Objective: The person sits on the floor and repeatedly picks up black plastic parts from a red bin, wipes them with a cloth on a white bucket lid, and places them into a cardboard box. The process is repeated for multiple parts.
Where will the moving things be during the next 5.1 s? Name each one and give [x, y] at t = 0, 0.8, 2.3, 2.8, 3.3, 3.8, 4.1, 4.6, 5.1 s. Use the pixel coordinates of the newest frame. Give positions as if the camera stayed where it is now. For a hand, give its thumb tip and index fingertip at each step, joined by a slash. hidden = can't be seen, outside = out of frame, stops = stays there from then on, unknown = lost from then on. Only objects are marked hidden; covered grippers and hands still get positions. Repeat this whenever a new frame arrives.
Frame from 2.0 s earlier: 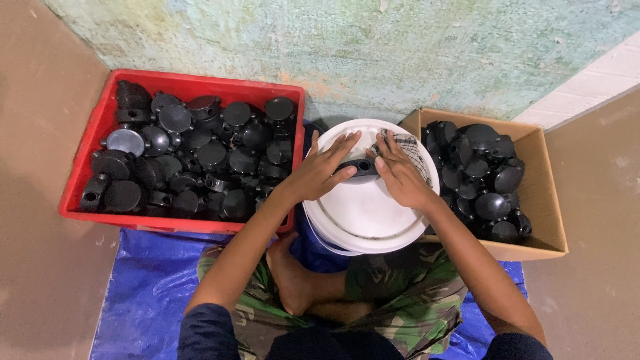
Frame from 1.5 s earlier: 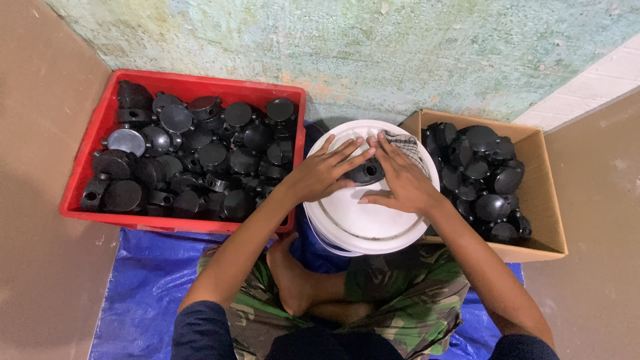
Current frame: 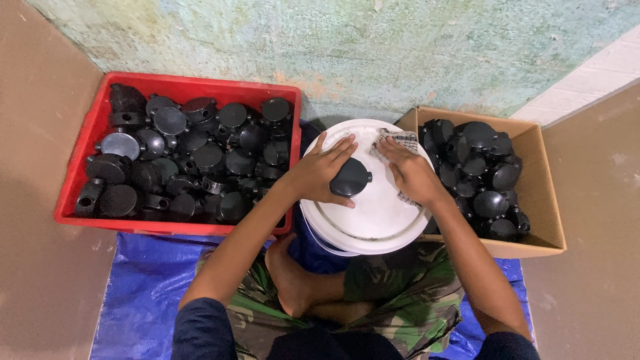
grey checkered cloth: [400, 152] [366, 172] [376, 162] [380, 161] [377, 163] [374, 160] [376, 160] [373, 162] [369, 167]
left hand: [353, 213]/[358, 146] [349, 201]/[349, 147] [357, 205]/[352, 147] [359, 204]/[354, 141] [360, 205]/[352, 144] [361, 204]/[354, 146] [363, 206]/[347, 147] [363, 203]/[349, 146] [358, 197]/[353, 145]
right hand: [389, 165]/[375, 146] [341, 209]/[330, 196] [357, 177]/[351, 161] [359, 173]/[355, 154] [358, 181]/[350, 163] [357, 180]/[349, 164] [361, 181]/[352, 163] [359, 190]/[350, 171] [355, 201]/[341, 185]

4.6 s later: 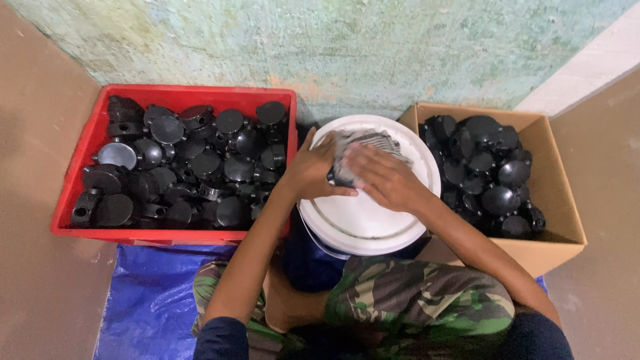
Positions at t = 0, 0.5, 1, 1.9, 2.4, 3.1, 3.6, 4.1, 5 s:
right hand: [354, 184]/[343, 164] [350, 196]/[334, 180] [354, 185]/[339, 170] [363, 170]/[351, 153] [368, 166]/[355, 151] [355, 191]/[339, 175] [351, 190]/[345, 159] [355, 183]/[350, 147] [352, 192]/[346, 152]

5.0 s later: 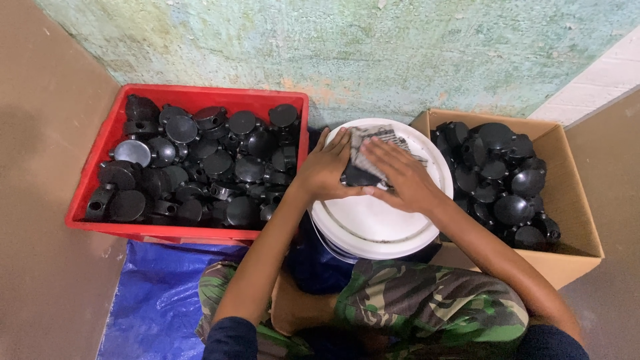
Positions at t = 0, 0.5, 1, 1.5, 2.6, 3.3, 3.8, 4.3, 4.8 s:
right hand: [364, 193]/[359, 152] [368, 184]/[365, 146] [367, 184]/[364, 147] [364, 191]/[360, 151] [363, 195]/[357, 155] [365, 199]/[359, 157] [361, 204]/[354, 160] [360, 208]/[350, 166] [361, 210]/[350, 166]

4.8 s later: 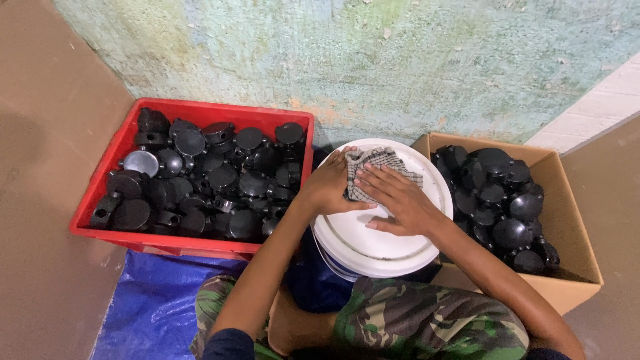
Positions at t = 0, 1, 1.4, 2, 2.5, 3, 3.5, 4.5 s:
grey checkered cloth: [377, 171] [379, 170] [379, 170] [384, 167] stops
right hand: [364, 226]/[355, 182] [364, 223]/[356, 181] [364, 224]/[355, 184] [367, 208]/[366, 168] [372, 200]/[372, 163] [373, 201]/[374, 162] [370, 202]/[373, 162] [368, 207]/[369, 166]

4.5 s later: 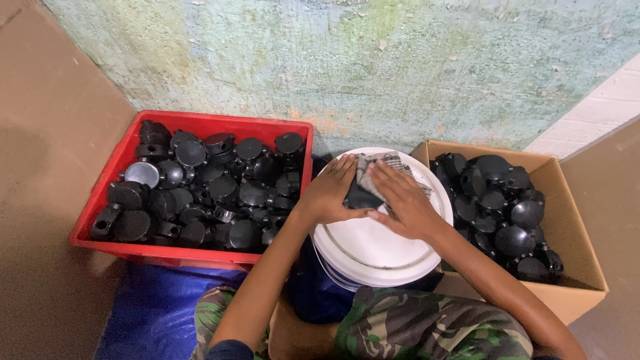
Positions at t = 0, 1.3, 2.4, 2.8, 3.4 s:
right hand: [367, 215]/[367, 174] [372, 207]/[371, 171] [362, 227]/[357, 186] [365, 221]/[363, 181] [364, 230]/[354, 190]

